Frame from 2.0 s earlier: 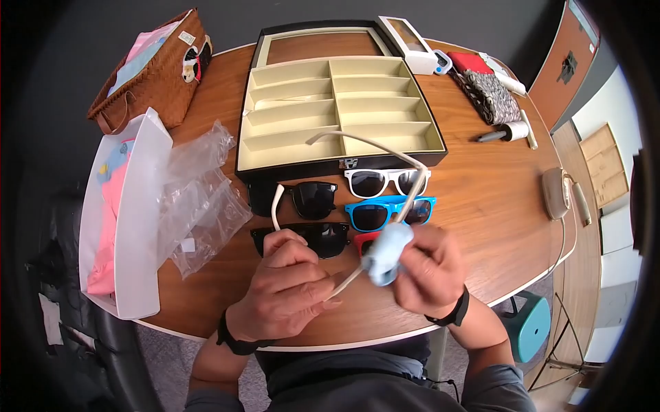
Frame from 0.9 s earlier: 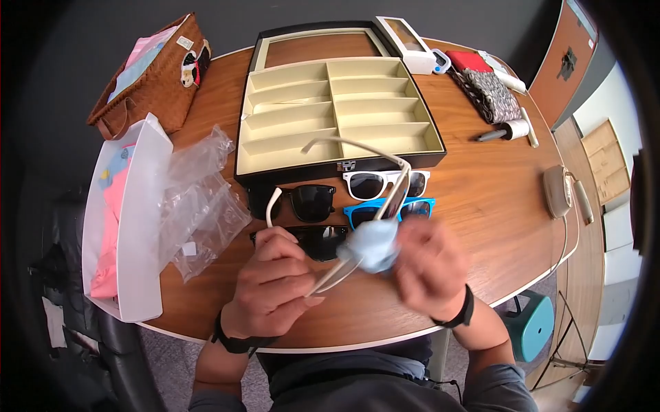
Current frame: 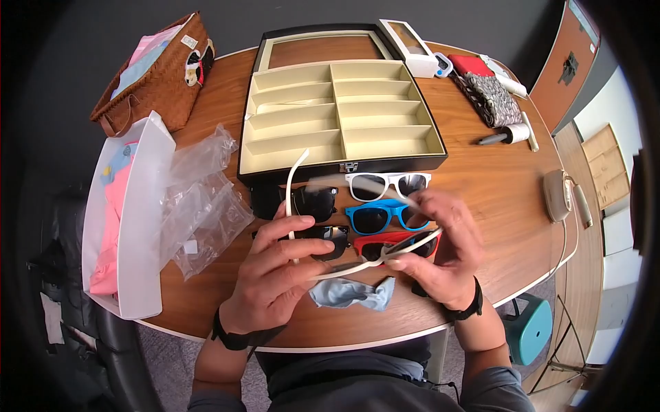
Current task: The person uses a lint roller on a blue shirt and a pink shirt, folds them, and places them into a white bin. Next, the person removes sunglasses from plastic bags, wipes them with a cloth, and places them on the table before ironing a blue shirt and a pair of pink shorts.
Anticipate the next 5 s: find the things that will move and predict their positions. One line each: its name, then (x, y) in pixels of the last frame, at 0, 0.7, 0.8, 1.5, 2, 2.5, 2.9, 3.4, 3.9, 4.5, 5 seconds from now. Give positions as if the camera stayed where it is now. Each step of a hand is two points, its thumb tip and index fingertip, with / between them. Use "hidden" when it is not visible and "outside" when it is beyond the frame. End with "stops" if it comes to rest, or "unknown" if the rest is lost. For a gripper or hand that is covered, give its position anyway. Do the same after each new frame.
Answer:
cream-framed sunglasses: (376, 263) (361, 279) (357, 282) (364, 241) (371, 235) (346, 256) (358, 267) (361, 272) (272, 279) (286, 236) (316, 86)
clear plastic bag: (213, 232) (213, 232) (213, 232) (227, 214) (245, 218) (252, 248) (256, 252) (259, 262) (263, 279) (301, 239) (327, 85)
left hand: (321, 276)/(327, 268) (326, 293)/(333, 242) (323, 292)/(334, 255) (238, 233)/(217, 175) (246, 231)/(234, 174) (323, 265)/(335, 214) (340, 263)/(354, 223) (343, 270)/(356, 228) (349, 299)/(365, 244) (307, 237)/(284, 212) (321, 88)/(321, 79)
right hand: (384, 264)/(420, 209) (371, 292)/(397, 256) (369, 291)/(396, 255) (387, 243)/(395, 222) (396, 234)/(401, 217) (371, 259)/(370, 234) (351, 287)/(345, 243) (351, 289)/(351, 266) (351, 299)/(350, 286) (377, 265)/(397, 275) (380, 259)/(396, 269)

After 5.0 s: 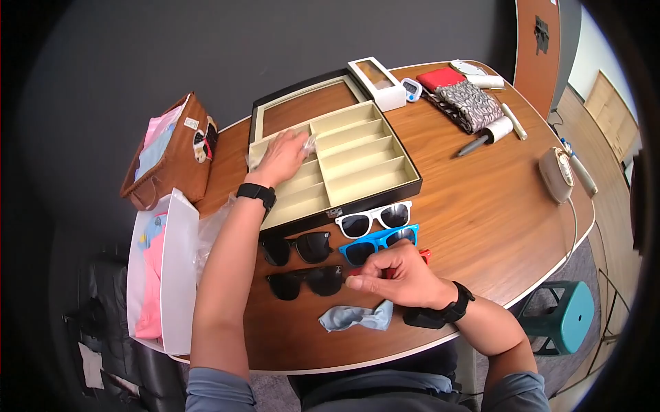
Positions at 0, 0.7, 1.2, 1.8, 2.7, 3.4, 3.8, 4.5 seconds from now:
cream-framed sunglasses: (299, 147) (305, 152) (294, 157) (282, 163) stops
clear plastic bag: (306, 145) (309, 151) (299, 156) (288, 162) stops
black sunglasses: (305, 279) (305, 279) (305, 279) (305, 279) (290, 268) (323, 274) (340, 294) (351, 285)
left hand: (303, 149)/(301, 141) (306, 155)/(311, 140) (307, 160)/(312, 155) (305, 276)/(310, 247) (295, 277)/(293, 270) (294, 277)/(297, 265) (302, 284)/(306, 265) (305, 294)/(282, 259)
right hand: (350, 283)/(371, 290) (350, 291)/(376, 298) (352, 290)/(377, 296) (360, 261)/(375, 276) (354, 269)/(369, 278) (354, 284)/(347, 258) (353, 299)/(343, 286) (376, 269)/(368, 257)

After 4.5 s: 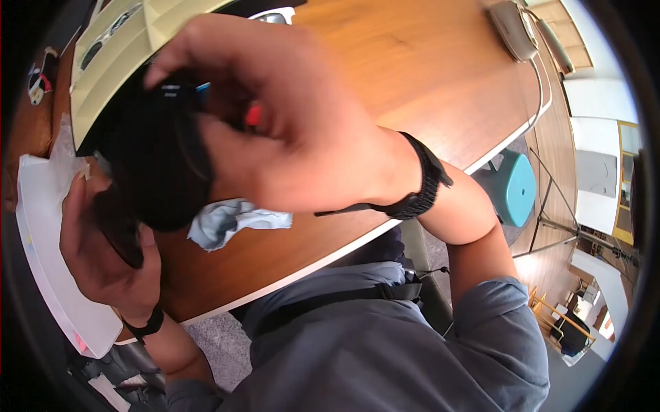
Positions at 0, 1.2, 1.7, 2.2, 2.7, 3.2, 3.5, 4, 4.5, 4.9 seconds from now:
light blue cleaning cloth: (233, 220) (233, 220) (229, 242) (156, 124) (171, 266) (190, 287) outside (163, 130) (206, 112) (256, 88)
black sunglasses: (139, 196) (35, 239) (34, 173) (132, 186) (131, 161) (153, 180) (120, 224) (122, 209) (98, 231) (102, 245)
left hand: (135, 220)/(67, 186) (41, 297)/(52, 264) (69, 284)/(58, 218) (159, 281)/(134, 262) (158, 282)/(134, 262) (193, 298)/(158, 262) (161, 338)/(129, 289) (124, 270)/(113, 250) (106, 284)/(102, 257) (114, 295)/(105, 263)
right hand: (209, 127)/(180, 103) (190, 184)/(168, 145) (266, 240)/(241, 248) (164, 211)/(121, 189) (186, 281)/(152, 281) (200, 297)/(177, 319) (235, 34)/(224, 4) (329, 35)/(141, 49) outside/(176, 12) outside/(240, 12)

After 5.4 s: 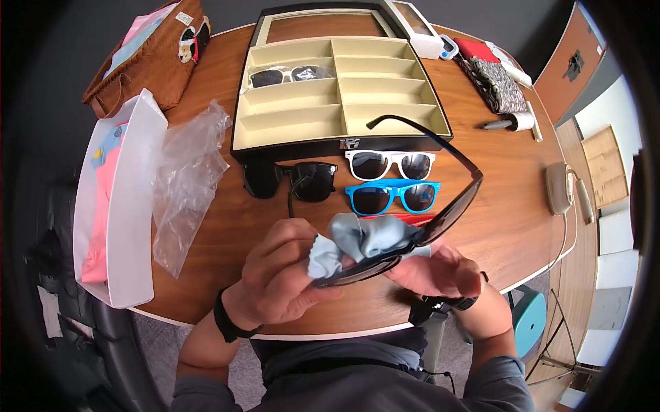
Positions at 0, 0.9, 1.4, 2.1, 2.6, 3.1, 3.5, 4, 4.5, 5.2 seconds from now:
light blue cleaning cloth: (361, 241) (360, 229) (384, 240) (361, 256) (417, 205) (420, 233) (408, 206) (345, 313) (349, 309) (349, 309)
black sunglasses: (409, 248) (383, 227) (423, 237) (416, 248) (397, 261) (392, 273) (371, 234) (327, 232) (344, 263) (360, 233)
left hand: (346, 293)/(327, 260) (345, 285)/(346, 216) (355, 305)/(343, 251) (337, 295)/(315, 276) (317, 294)/(297, 276) (325, 309)/(297, 282) (332, 298)/(307, 278) (309, 295)/(291, 287) (300, 324)/(285, 302) (284, 255)/(300, 218)
right hand: (456, 294)/(378, 214) (462, 290)/(357, 231) (441, 255)/(388, 214) (391, 296)/(366, 229) (505, 180)/(460, 182) (480, 185)/(437, 201) (412, 232)/(418, 195) (358, 329)/(341, 318) (364, 267)/(369, 187) (386, 225)/(411, 171)

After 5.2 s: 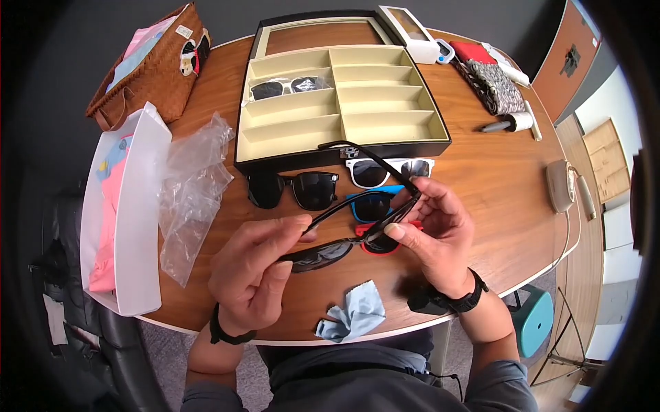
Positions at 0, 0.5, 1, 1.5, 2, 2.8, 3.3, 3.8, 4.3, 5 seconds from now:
black sunglasses: (360, 240) (353, 248) (356, 230) (360, 227) (364, 227) (346, 230) (356, 256) (367, 256) (330, 265) (352, 272)
clear plastic bag: (187, 227) (187, 227) (187, 227) (203, 204) (241, 244) (246, 246) (258, 250) (259, 253) (318, 254) (270, 244)
left hand: (287, 262)/(302, 227) (269, 245)/(280, 208) (220, 195)/(193, 164) (226, 217)/(201, 169) (302, 247)/(307, 191) (313, 247)/(321, 183) (338, 254)/(360, 214) (355, 271)/(368, 227) (318, 246)/(320, 223) (338, 260)/(342, 247)
right hand: (386, 232)/(409, 178) (380, 248)/(385, 203) (379, 239)/(388, 204) (389, 234)/(397, 199) (397, 220)/(394, 202) (384, 221)/(370, 208) (348, 277)/(333, 239) (358, 270)/(347, 240) (376, 299)/(364, 257) (359, 300)/(362, 264)

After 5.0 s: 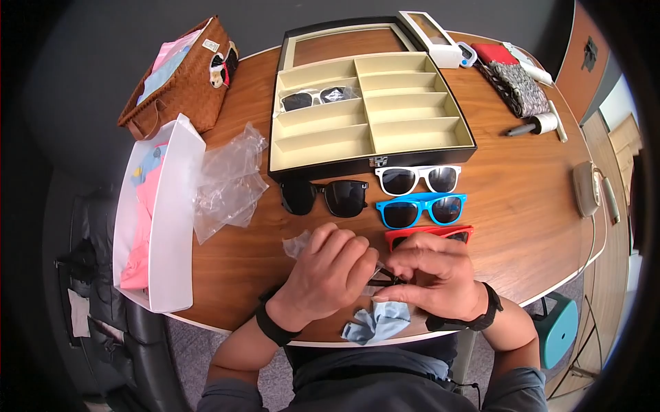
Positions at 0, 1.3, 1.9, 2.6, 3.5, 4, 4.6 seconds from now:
black sunglasses: (377, 276) (311, 253) (313, 242) (356, 253) (349, 114) (341, 118) (341, 118)
clear plastic bag: (301, 248) (308, 249) (313, 241) (367, 253) (359, 111) (352, 116) (352, 116)
black sunglasses: (322, 193) (322, 193) (322, 193) (322, 193) (322, 193) (322, 193) (331, 216)
left hand: (365, 265)/(369, 252) (390, 292)/(385, 264) (395, 309)/(404, 258) (365, 278)/(357, 225) (344, 113)/(348, 106) (339, 143)/(338, 125) (326, 223)/(331, 214)
right hand: (382, 303)/(387, 268) (374, 284)/(387, 272) (372, 280)/(374, 271) (411, 244)/(403, 236) (426, 225)/(421, 224) (434, 222)/(430, 228) (417, 233)/(415, 221)

